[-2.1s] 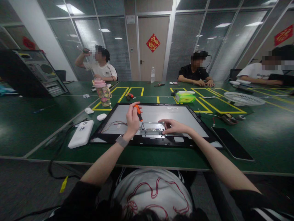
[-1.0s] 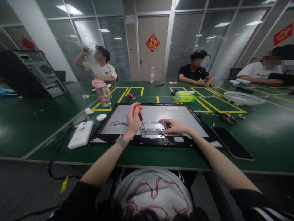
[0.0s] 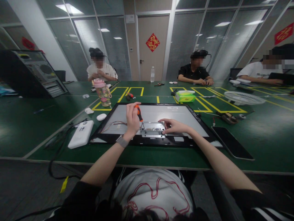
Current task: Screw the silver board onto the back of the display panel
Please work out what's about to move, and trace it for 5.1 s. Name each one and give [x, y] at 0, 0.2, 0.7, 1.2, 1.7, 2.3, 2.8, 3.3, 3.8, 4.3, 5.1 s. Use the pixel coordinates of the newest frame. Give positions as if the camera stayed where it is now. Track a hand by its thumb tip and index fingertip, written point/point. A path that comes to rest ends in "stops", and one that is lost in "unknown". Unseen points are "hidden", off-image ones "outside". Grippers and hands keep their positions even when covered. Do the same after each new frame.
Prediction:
left hand: [135, 107]/[141, 105] [136, 107]/[140, 103] [139, 107]/[139, 104] [139, 107]/[140, 102] [136, 107]/[141, 102] [142, 108]/[142, 104] [137, 108]/[141, 104] [139, 108]/[141, 103] [142, 109]/[142, 105] stops

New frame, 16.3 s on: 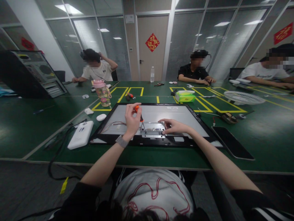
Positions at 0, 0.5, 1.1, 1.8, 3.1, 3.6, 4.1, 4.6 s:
left hand: [140, 108]/[141, 105] [137, 107]/[140, 103] [139, 108]/[140, 102] [147, 113]/[146, 105] [144, 113]/[147, 104] [143, 108]/[144, 108] [144, 107]/[144, 105] [145, 108]/[144, 104]

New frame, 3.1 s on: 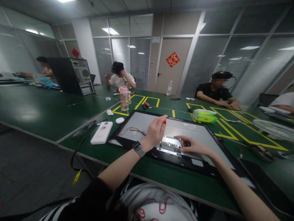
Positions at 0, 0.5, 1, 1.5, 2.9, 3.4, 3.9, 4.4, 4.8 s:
orange and black screwdriver: [164, 126] [159, 131] stops
left hand: [164, 125]/[168, 117] [163, 120]/[164, 120] [164, 120]/[164, 118] [165, 120]/[165, 117] [160, 116]/[163, 114] stops

